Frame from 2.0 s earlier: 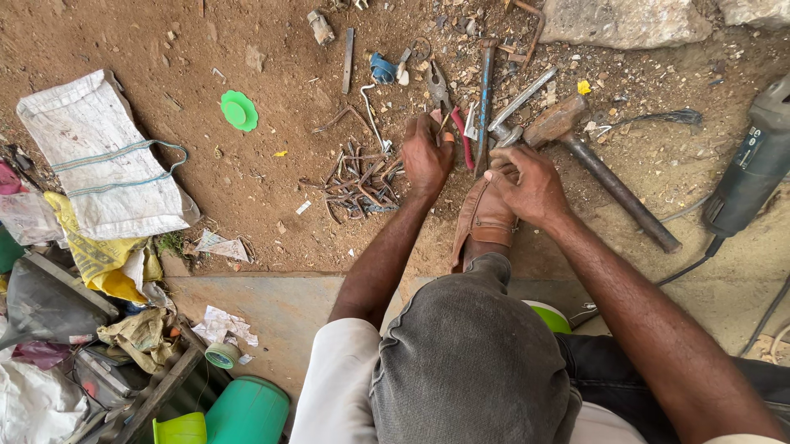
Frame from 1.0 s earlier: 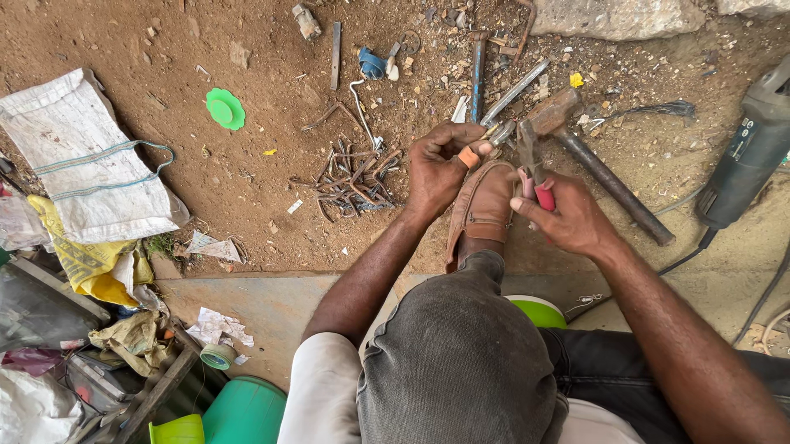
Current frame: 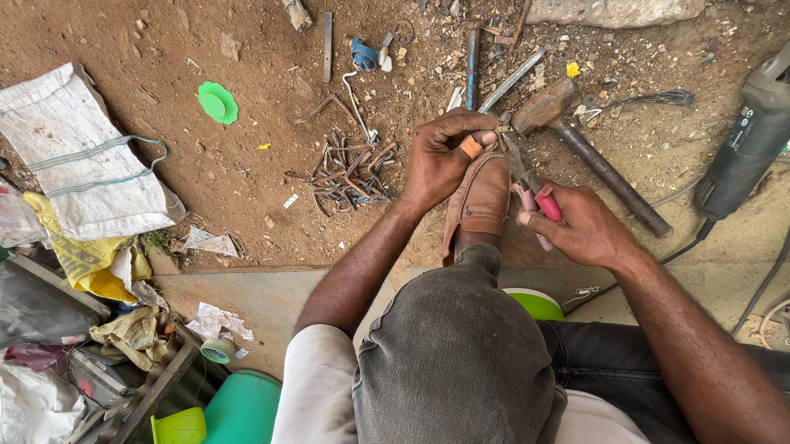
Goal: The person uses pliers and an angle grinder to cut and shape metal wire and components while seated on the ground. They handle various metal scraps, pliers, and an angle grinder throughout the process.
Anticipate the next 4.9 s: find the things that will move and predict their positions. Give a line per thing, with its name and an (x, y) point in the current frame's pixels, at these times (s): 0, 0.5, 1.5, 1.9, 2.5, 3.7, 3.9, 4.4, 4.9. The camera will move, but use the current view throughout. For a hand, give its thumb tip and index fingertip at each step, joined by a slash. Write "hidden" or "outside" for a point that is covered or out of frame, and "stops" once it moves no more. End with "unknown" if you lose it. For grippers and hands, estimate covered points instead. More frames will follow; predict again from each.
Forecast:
pliers with red and pink handles: (528, 180) (537, 198) (539, 210) (532, 209) (517, 230) (501, 186) (516, 180) (527, 182) (523, 176)
small brass pin: (502, 130) (506, 146) (509, 168) (507, 169) (502, 136) (454, 132) (454, 132) (423, 136) (476, 147)
left hand: (491, 139)/(496, 126) (498, 152)/(498, 139) (502, 169)/(503, 161) (502, 168)/(503, 159) (481, 132)/(480, 130) (446, 142)/(454, 141) (446, 144)/(454, 142) (417, 149)/(424, 143) (468, 156)/(469, 147)
right hand: (523, 220)/(534, 218) (521, 230)/(533, 227) (520, 248)/(533, 237) (522, 225)/(539, 214) (491, 263)/(502, 264) (504, 216)/(527, 166) (526, 201)/(550, 148) (536, 217)/(557, 155) (517, 204)/(534, 156)

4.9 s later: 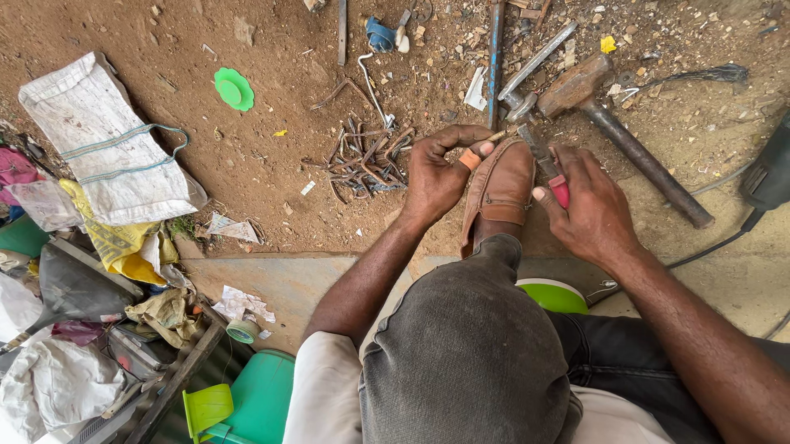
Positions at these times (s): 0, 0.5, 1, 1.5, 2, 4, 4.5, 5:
pliers with red and pink handles: (548, 166) (543, 172) (548, 172) (534, 205) (538, 172) (492, 194) (456, 166) (461, 158)
small brass pin: (496, 137) (499, 134) (502, 140) (505, 145) (482, 122) hidden hidden hidden
left hand: (488, 147)/(489, 137) (491, 146)/(488, 133) (500, 152)/(498, 137) (500, 150)/(511, 140) (483, 136)/(498, 137) outside unknown
right hand: (540, 196)/(560, 145) (532, 200)/(550, 155) (532, 197)/(550, 171) (524, 241)/(520, 246) (529, 214)/(533, 192) (513, 216)/(515, 185) (490, 209)/(485, 176) (511, 211)/(512, 172)

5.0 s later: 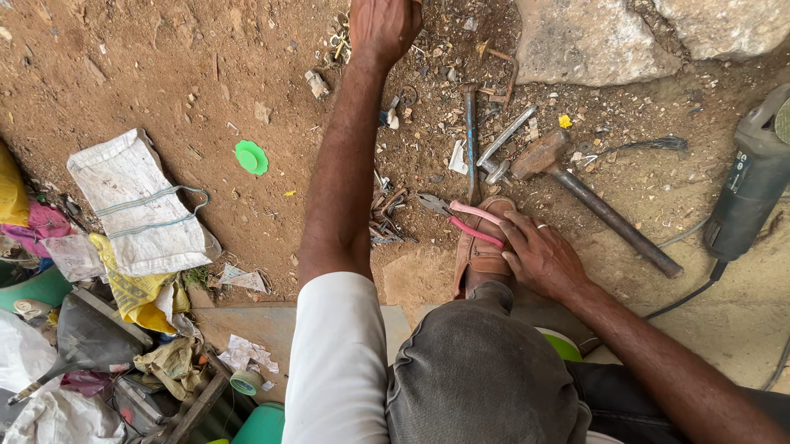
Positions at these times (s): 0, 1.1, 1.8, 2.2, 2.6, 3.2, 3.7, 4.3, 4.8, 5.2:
rusty hooked bolt with washer: (513, 67) (513, 67) (513, 67) (513, 67) (513, 67) (525, 65) (564, 124) (503, 185) (372, 134) (257, 137)
long rusty bolt: hidden hidden hidden (548, 15) (440, 50) (426, 113) (448, 70) (444, 76) stops
silver metal door handle: (504, 139) (504, 139) (504, 139) (504, 139) (504, 139) (504, 139) (504, 139) (504, 139) (524, 138) (462, 171)
right hand: (508, 257)/(507, 221) (522, 250)/(526, 216) (516, 250)/(521, 214) (521, 245)/(527, 210) (535, 155)/(535, 138) (533, 90)/(524, 79) (556, 137)/(575, 127) (507, 205)/(520, 189) (511, 187)/(508, 170) (472, 215)/(474, 212)

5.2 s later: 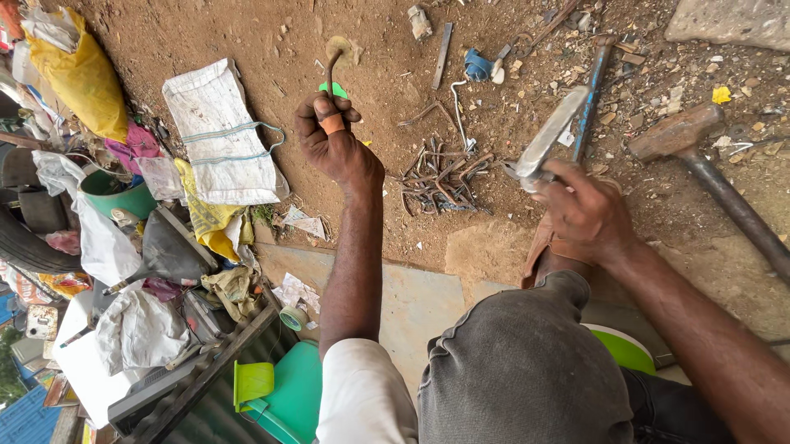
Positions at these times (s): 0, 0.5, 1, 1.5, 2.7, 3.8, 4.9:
pliers with red and pink handles: (542, 182) (542, 182) (542, 182) (542, 182) (542, 182) (559, 174) (634, 139)
rusty hooked bolt with washer: (331, 72) (387, 77) (384, 82) (433, 112) (591, 103) (569, 72) (635, 85)
silver metal door handle: (549, 136) (486, 147) (505, 159) (546, 101) hidden hidden hidden
left hand: (322, 103)/(328, 99) (381, 108)/(376, 90) (381, 111)/(385, 99) (426, 133)/(432, 125) (557, 119)/(571, 114) (530, 92)/(548, 88) (594, 104)/(598, 110)
right hand: (545, 190)/(547, 188) (494, 204)/(493, 185) (519, 173)/(520, 160) (554, 105)/(558, 99) (692, 166)/(698, 156) (567, 200)/(577, 183) (597, 196)/(604, 164)

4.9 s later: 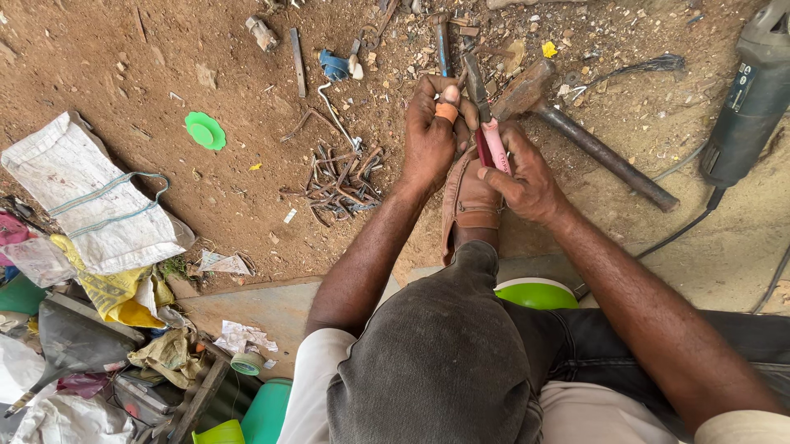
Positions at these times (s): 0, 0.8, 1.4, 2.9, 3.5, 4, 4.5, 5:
pliers with red and pink handles: (484, 117) (519, 90) (513, 99) (363, 33) (454, 49) (475, 111) (476, 152) (483, 149)
rusty hooked bolt with washer: (475, 64) (518, 37) (515, 42) hidden hidden hidden hidden hidden
rusty sledge hammer: (578, 134) (578, 134) (578, 134) (419, 111) (415, 117) stops
angle grinder: (750, 99) (750, 99) (750, 99) (750, 99) (750, 99) outside outside outside
left hand: (453, 87)/(460, 91) (476, 135)/(465, 117) (504, 207)/(491, 126) (347, 63)/(370, 34) (475, 88)/(454, 69) (484, 150)/(467, 121) (480, 192)/(461, 162) (473, 187)/(452, 169)
right hand: (485, 172)/(483, 140) (495, 135)/(508, 105) (497, 156)/(504, 99) (423, 158)/(430, 125) (720, 128)/(752, 109) (758, 91)/outside (775, 78)/outside outside

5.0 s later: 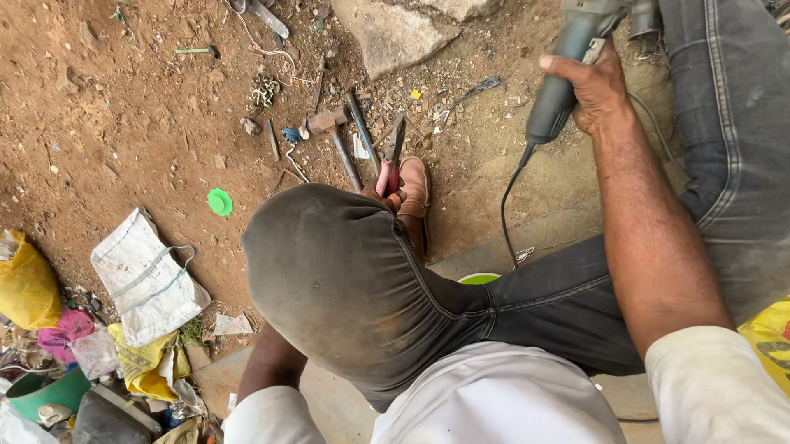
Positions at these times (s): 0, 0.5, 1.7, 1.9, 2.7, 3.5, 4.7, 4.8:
pliers with red and pink handles: (393, 160) (397, 142) (403, 49) (406, 40) (411, 53) (414, 55) stops
angle grinder: (570, 55) (524, 31) (465, 55) (457, 56) (425, 34) (426, 36) (421, 42) (422, 41)
left hand: (399, 193)/(386, 188) (411, 170)/(406, 172) (398, 79)/(389, 67) (401, 74)/(393, 62) (408, 91)/(395, 72) (411, 91)/(395, 71) stops
right hand: (548, 55)/(577, 11) (526, 55)/(566, 14) (501, 94)/(529, 68) (496, 101)/(522, 71) (468, 69)/(496, 38) (471, 70)/(499, 28) (475, 72)/(494, 37) (474, 72)/(494, 36)

